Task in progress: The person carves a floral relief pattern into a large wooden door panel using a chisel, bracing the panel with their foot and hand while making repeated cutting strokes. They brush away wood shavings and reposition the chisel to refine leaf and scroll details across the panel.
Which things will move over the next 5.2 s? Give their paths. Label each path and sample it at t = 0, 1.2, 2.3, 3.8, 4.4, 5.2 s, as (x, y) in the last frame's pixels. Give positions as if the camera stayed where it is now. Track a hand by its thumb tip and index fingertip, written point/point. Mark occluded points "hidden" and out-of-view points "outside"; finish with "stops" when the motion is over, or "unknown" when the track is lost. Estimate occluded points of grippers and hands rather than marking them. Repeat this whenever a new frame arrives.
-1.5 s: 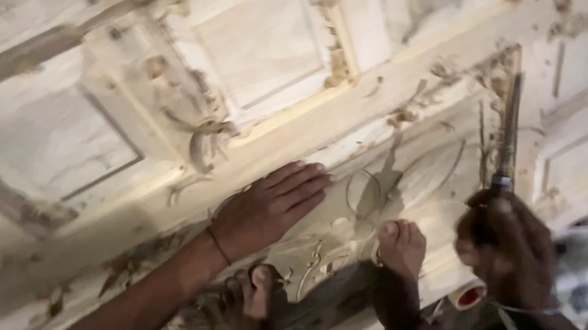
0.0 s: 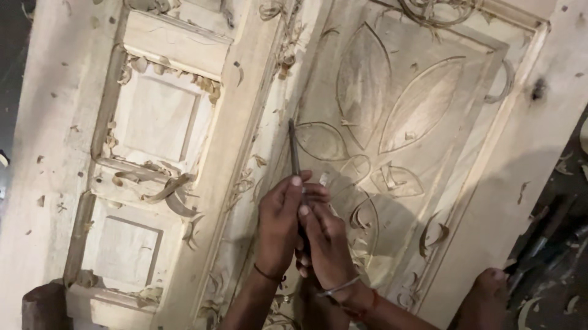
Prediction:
steel chisel with dark wooden handle: (298, 178) (304, 164) (309, 150) stops
left hand: (296, 176)/(310, 170) (303, 163)/(320, 172) (310, 149)/(326, 157) (313, 145)/(327, 152) (311, 152)/(326, 160) (312, 152)/(327, 163)
right hand: (303, 205)/(293, 220) (315, 192)/(301, 186) (319, 174)/(308, 192) (324, 171)/(311, 174) (322, 176)/(306, 190) (321, 174)/(312, 197)

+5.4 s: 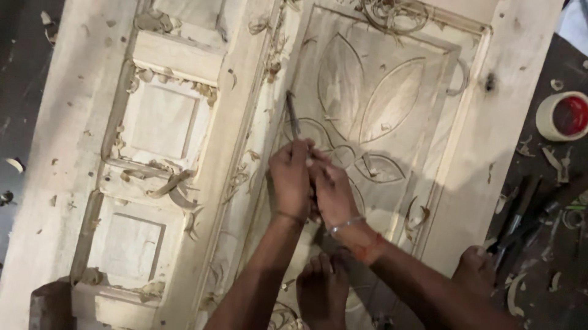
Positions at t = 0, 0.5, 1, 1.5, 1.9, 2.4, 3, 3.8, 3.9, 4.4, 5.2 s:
left hand: (301, 143)/(317, 151) (299, 141)/(314, 148) (301, 131)/(311, 138) (301, 138)/(314, 142) (303, 139)/(317, 146) (302, 135)/(314, 141) (301, 138)/(314, 143) (302, 134)/(313, 138) (302, 132)/(313, 138) (303, 138)/(314, 144) (301, 135)/(313, 144)
right hand: (314, 165)/(301, 178) (310, 169)/(298, 177) (316, 157)/(305, 146) (314, 156)/(303, 168) (316, 166)/(303, 155) (312, 156)/(300, 146) (309, 159)/(301, 167) (314, 161)/(303, 152) (310, 154)/(302, 144) (315, 156)/(304, 166) (312, 153)/(299, 160)

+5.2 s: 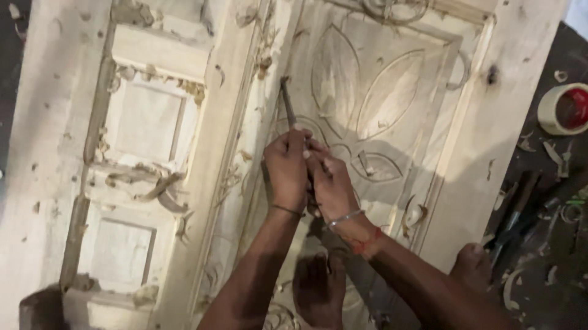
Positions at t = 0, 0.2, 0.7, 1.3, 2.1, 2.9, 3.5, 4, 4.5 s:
steel chisel with dark wooden handle: (294, 130) (292, 128) (293, 131) (293, 130) (295, 124) (295, 116) (294, 115) (295, 103) (294, 115)
left hand: (296, 133)/(309, 141) (296, 128)/(308, 136) (296, 125)/(309, 133) (297, 124)/(311, 131) (298, 120)/(311, 128) (300, 114)/(314, 124) (298, 112)/(309, 120) (299, 108)/(311, 115) (299, 111)/(312, 121)
right hand: (307, 153)/(294, 159) (305, 151)/(292, 153) (307, 153)/(297, 159) (309, 150)/(296, 144) (313, 144)/(299, 157) (311, 139)/(304, 159) (311, 138)/(296, 139) (313, 125)/(299, 119) (311, 137)/(297, 139)

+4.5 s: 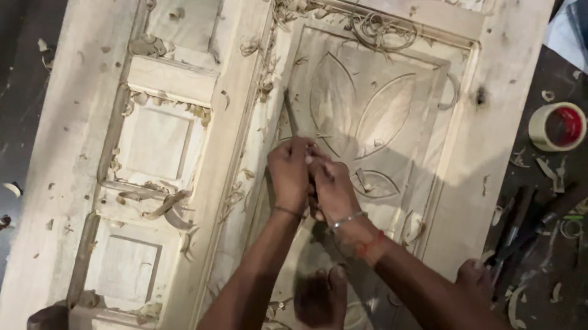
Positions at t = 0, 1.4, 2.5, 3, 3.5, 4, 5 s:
steel chisel with dark wooden handle: (296, 138) (296, 135) (300, 128) (300, 129) (299, 127) (300, 125) (302, 118)
left hand: (300, 135)/(313, 144) (299, 128)/(311, 137) (305, 131)/(317, 138) (304, 131)/(318, 138) (302, 125)/(316, 135) (307, 122)/(319, 130) (307, 119)/(319, 128)
right hand: (312, 159)/(299, 161) (308, 152)/(299, 167) (320, 153)/(307, 159) (315, 154)/(307, 166) (314, 152)/(302, 152) (316, 146)/(304, 156) (322, 140)/(307, 134)

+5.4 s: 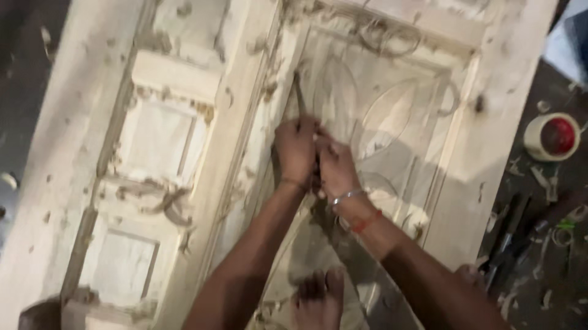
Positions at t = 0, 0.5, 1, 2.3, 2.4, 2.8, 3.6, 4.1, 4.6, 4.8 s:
steel chisel with dark wooden handle: (304, 119) (306, 118) (306, 129) (308, 115) (307, 118) (305, 118) (304, 112) (307, 157) (283, 168) (272, 180)
left hand: (308, 119)/(317, 128) (310, 121)/(322, 127) (309, 125)/(326, 129) (310, 116)/(323, 120) (309, 116)/(323, 120) (307, 112)/(321, 119) (306, 104)/(321, 111) (292, 160)/(296, 154) (283, 214)/(273, 186) (264, 229)/(258, 195)
right hand: (322, 146)/(308, 139) (320, 143)/(312, 158) (320, 145)/(317, 158) (321, 134)/(313, 151) (322, 132)/(313, 144) (316, 133)/(304, 141) (313, 125)/(302, 141) (308, 173)/(301, 173) (282, 177)/(282, 199) (279, 173)/(274, 191)

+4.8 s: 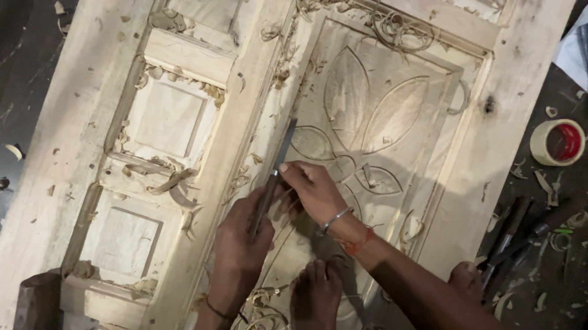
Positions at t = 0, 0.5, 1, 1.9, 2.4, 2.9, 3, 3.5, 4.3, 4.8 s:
steel chisel with dark wooden handle: (276, 172) (271, 167) (276, 159) (272, 163) (273, 158) (273, 155) (273, 162) (282, 129) (277, 136) (289, 105)
left hand: (265, 221)/(261, 187) (262, 205)/(259, 179) (272, 191)/(266, 172) (263, 195)/(258, 179) (263, 191)/(258, 179) (264, 186)/(259, 176) (267, 187)/(265, 175) (271, 163)/(270, 147) (272, 157)/(269, 141) (278, 138)/(276, 123)
right hand: (283, 166)/(277, 183) (275, 151)/(261, 166) (282, 142)/(271, 161) (280, 145)/(267, 163) (277, 140)/(267, 159) (281, 137)/(271, 155) (277, 142)/(268, 163) (363, 116)/(358, 127) (359, 122)/(355, 128) (358, 123)/(356, 126)

